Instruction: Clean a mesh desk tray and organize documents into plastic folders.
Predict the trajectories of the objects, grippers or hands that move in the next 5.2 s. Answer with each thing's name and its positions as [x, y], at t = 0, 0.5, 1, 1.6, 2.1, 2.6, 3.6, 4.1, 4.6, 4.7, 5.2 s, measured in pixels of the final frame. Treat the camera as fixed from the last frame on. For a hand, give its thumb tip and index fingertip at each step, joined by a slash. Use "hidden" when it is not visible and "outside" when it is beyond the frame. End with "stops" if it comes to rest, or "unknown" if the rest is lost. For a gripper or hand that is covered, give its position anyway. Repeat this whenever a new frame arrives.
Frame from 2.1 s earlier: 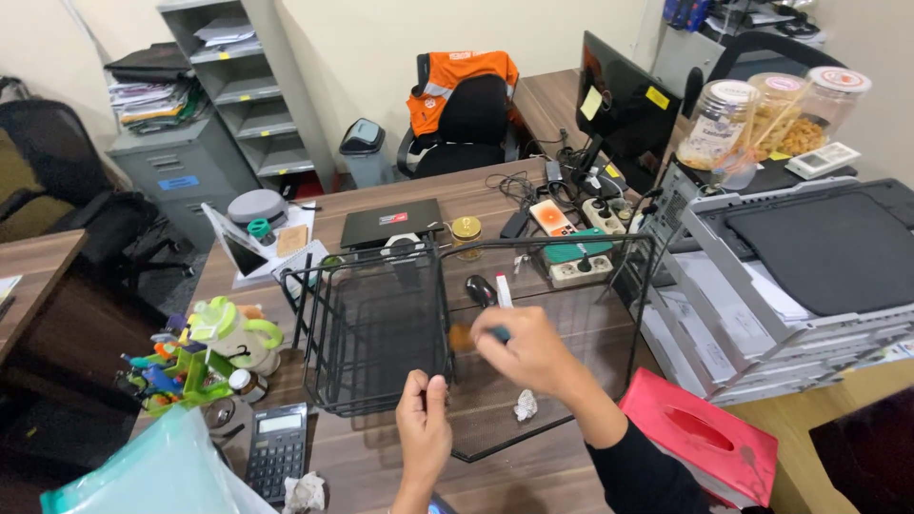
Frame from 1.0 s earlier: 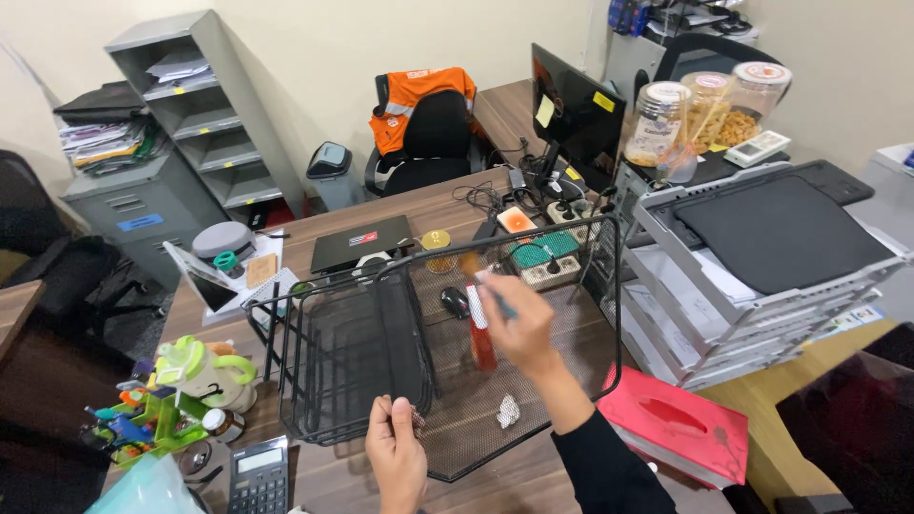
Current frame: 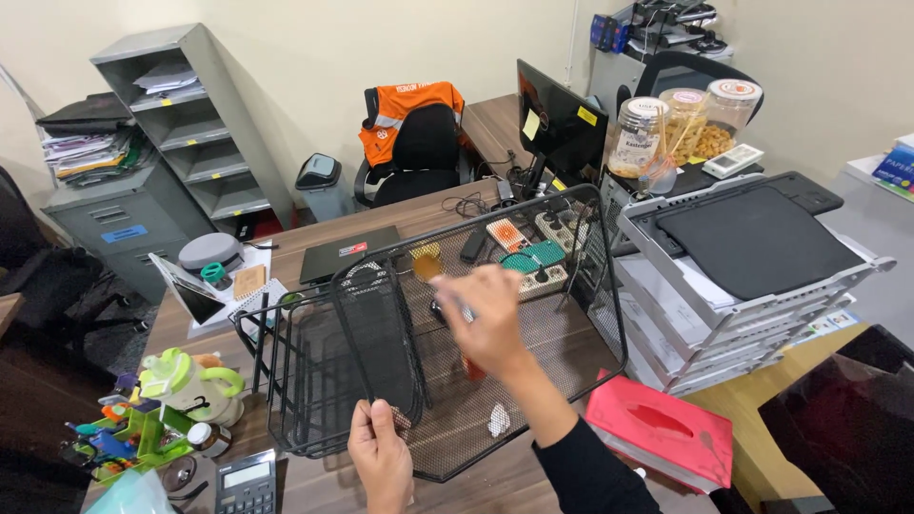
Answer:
black mesh desk tray: [478, 326] [458, 317] [459, 312] [462, 326] [471, 316] [445, 323] [342, 312] [344, 386] [348, 431] [346, 431] [340, 451]
small brush with teal handle: [446, 286] [559, 253] [560, 254] [506, 370] [478, 425] [549, 346] [565, 441] [572, 479] stops
left hand: [378, 403]/[388, 426] [372, 396]/[377, 418] [370, 396]/[368, 424] [376, 402]/[372, 434] [377, 406]/[371, 437] [358, 419]/[357, 446] [291, 470]/[313, 441] [362, 505]/[368, 495] [244, 502]/[247, 479] [255, 500]/[243, 475] outside/[249, 478]
right hand: [452, 285]/[452, 280] [544, 271]/[543, 264] [556, 262]/[560, 258] [492, 374]/[495, 367] [464, 440]/[462, 440] [546, 350]/[547, 343] [536, 464]/[541, 438] [428, 450]/[422, 402] [448, 446]/[431, 418] [442, 450]/[427, 427] [431, 473]/[419, 445]

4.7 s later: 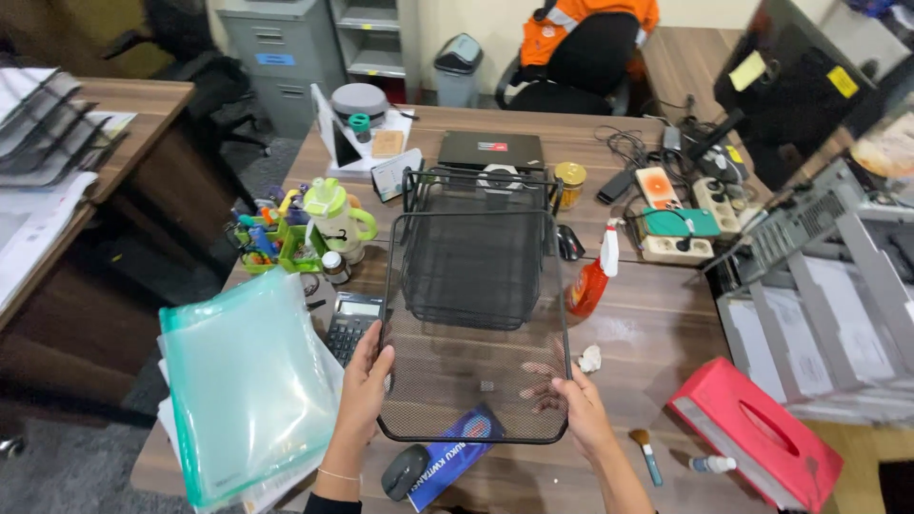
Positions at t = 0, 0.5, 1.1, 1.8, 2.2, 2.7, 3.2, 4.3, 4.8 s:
black mesh desk tray: [476, 326] [435, 335] [427, 336] [447, 266] [453, 254] [456, 228] [455, 208] [456, 203] [437, 206]
left hand: [389, 349]/[378, 323] [379, 362]/[378, 328] [381, 358]/[381, 324] [391, 288]/[384, 267] [397, 275]/[388, 249] [386, 246]/[408, 248] [400, 253]/[394, 234] [406, 238]/[401, 235] [290, 300]/[260, 291]
right hand: [557, 381]/[545, 355] [539, 395]/[530, 366] [548, 385]/[540, 359] [527, 311]/[539, 305] [532, 310]/[562, 277] [532, 297]/[554, 262] [528, 272]/[546, 234] [533, 255]/[542, 240] [462, 310]/[487, 294]

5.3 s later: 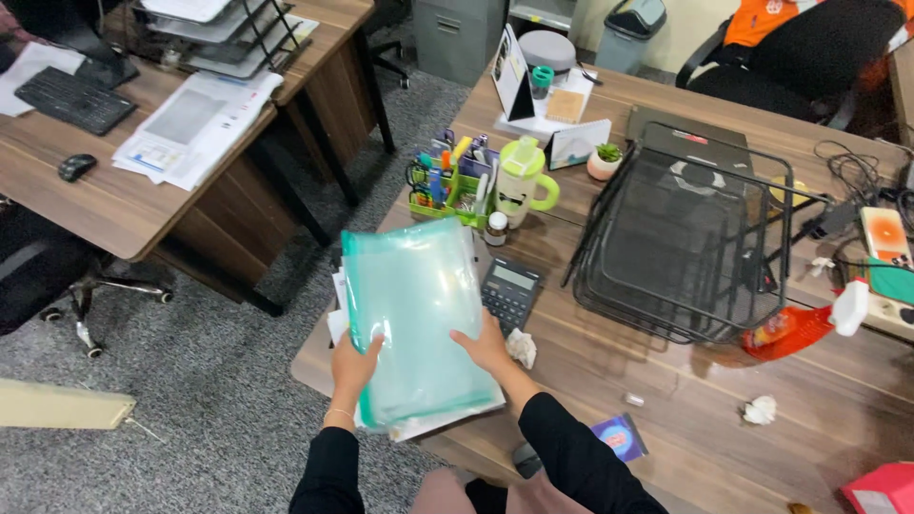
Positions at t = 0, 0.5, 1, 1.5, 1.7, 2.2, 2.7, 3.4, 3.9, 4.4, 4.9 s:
green plastic document folder: [414, 321] [474, 271] [688, 381] [655, 410] [635, 418] [644, 353] [639, 352] [638, 348] [630, 342] [615, 332] [628, 335]
stack of clear plastic sleeves: [420, 330] [485, 293] [677, 404] [641, 428] [623, 432] [644, 372] [646, 367] [658, 366] [679, 371] [695, 380] outside
clear snap-button envelope folder: hidden [606, 249] [690, 394] [662, 383] [641, 404] [643, 349] [636, 346] [623, 335] [615, 329] stops
left hand: [381, 335]/[349, 326] [429, 326]/[405, 310] [574, 383]/[563, 349] [578, 403]/[575, 380] [569, 416]/[571, 391] [586, 348]/[573, 324] [575, 336]/[571, 315] [584, 346]/[568, 324] [580, 336]/[567, 317] [571, 324]/[563, 319] [567, 320]/[561, 318]
right hand: [452, 333]/[472, 306] [529, 333]/[546, 306] [677, 444]/[703, 432] [665, 467]/[682, 455] [640, 469]/[653, 458] [677, 431]/[688, 420] [667, 413]/[708, 404] [697, 423]/[707, 411] [723, 432]/[729, 426] [720, 438]/[735, 419] outside/[884, 505]

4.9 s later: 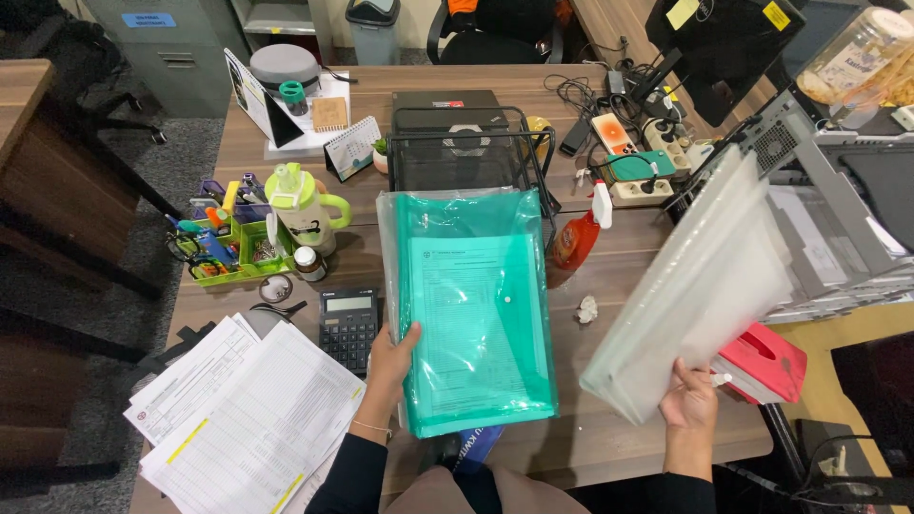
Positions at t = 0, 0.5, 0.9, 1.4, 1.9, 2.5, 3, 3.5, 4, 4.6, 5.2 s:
green plastic document folder: [474, 310] [481, 311] [482, 311] [478, 305] [482, 300] [482, 301] [467, 301] [461, 298] [463, 298] [463, 297] [471, 285]
stack of clear plastic sleeves: [693, 293] [680, 292] [669, 286] [668, 286] [685, 297] [674, 301] [567, 316] [586, 307] [591, 309] [584, 313] [578, 315]
clear snap-button envelope folder: [457, 306] [461, 307] [462, 306] [460, 301] [460, 297] [460, 297] [450, 297] [445, 293] [447, 293] [447, 292] [444, 267]
left hand: [418, 325]/[414, 323] [419, 323]/[418, 319] [419, 323]/[421, 319] [419, 318]/[421, 314] [419, 313]/[421, 310] [418, 313]/[421, 310] [419, 313]/[421, 311] [418, 313]/[419, 310] [418, 313]/[419, 310] [417, 314]/[416, 305] [421, 312]/[415, 298]
right hand: [678, 362]/[689, 337] [657, 361]/[661, 338] [649, 360]/[651, 336] [654, 357]/[641, 343] [666, 358]/[646, 344] [659, 361]/[641, 349] [603, 357]/[607, 337] [618, 349]/[624, 331] [623, 354]/[629, 337] [617, 357]/[621, 340] [605, 365]/[609, 344]

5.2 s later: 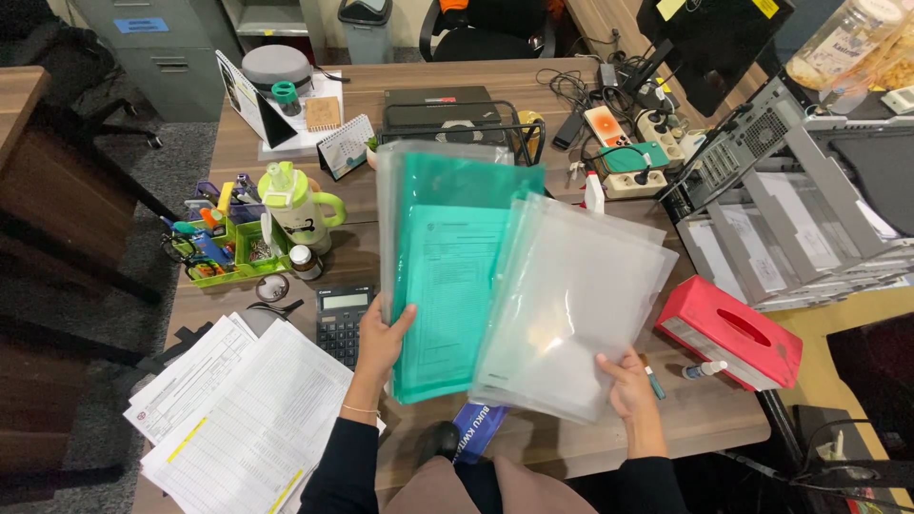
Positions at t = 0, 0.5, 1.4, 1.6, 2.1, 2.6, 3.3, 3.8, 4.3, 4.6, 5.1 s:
green plastic document folder: [460, 276] [477, 285] [463, 327] stops
stack of clear plastic sleeves: [571, 307] [508, 323] [539, 301] [624, 264] [557, 274] [561, 288] [536, 303] [603, 264] [567, 314] [618, 257] [589, 229]
clear snap-button envelope folder: [436, 260] [425, 241] [376, 210] [390, 225] [508, 274] [539, 303] [515, 317] [518, 278] [500, 327] [501, 363] [511, 369]
left hand: [414, 304]/[408, 292] [403, 304]/[405, 309] [335, 317]/[362, 308] [348, 317]/[370, 309] [470, 381]/[474, 363] [471, 445]/[529, 385] [458, 420]/[471, 391] [417, 312]/[378, 283] [522, 360]/[518, 346] [498, 372]/[491, 362] [499, 377]/[497, 364]
right hand: [598, 355]/[603, 334] [543, 347]/[546, 319] [574, 341]/[580, 329] [644, 322]/[668, 307] [631, 336]/[628, 307] [578, 332]/[605, 311] [568, 328]/[580, 311] [655, 302]/[658, 293] [626, 308]/[623, 294] [695, 296]/[690, 284] [688, 301]/[696, 299]

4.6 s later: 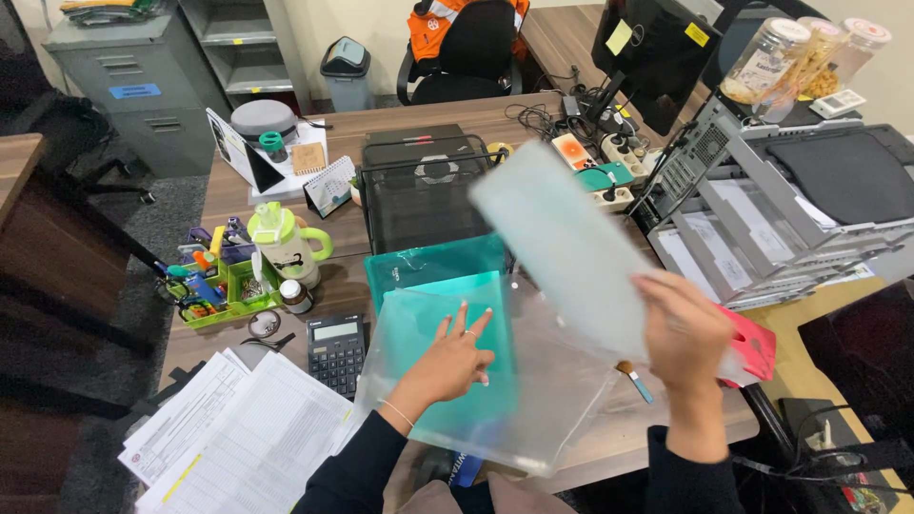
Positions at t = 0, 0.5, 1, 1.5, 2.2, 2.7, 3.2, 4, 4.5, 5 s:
stack of clear plastic sleeves: [578, 257] [550, 234] [547, 239] [564, 294] [560, 307] [569, 311] [561, 319] [483, 347] [473, 380] [458, 379]
clear snap-button envelope folder: [486, 371] [495, 376] [469, 371] [471, 345] [470, 347] [476, 344] [477, 348] [454, 350] [454, 386] [448, 386]
left hand: [483, 379]/[476, 371] [484, 384]/[481, 372] [474, 359]/[466, 356] [470, 357]/[454, 357] [467, 351]/[422, 348] [466, 351]/[418, 344] [475, 360]/[425, 351] [478, 346]/[430, 369] [489, 363]/[441, 385] [491, 384]/[440, 403]
right hand: [650, 287]/[644, 276] [644, 292]/[649, 289] [621, 275]/[617, 263] [636, 280]/[622, 275] [660, 303]/[646, 302] [671, 310]/[657, 310] [648, 314]/[636, 317] [518, 339]/[507, 328] [473, 338]/[483, 288] [503, 374]/[497, 291]

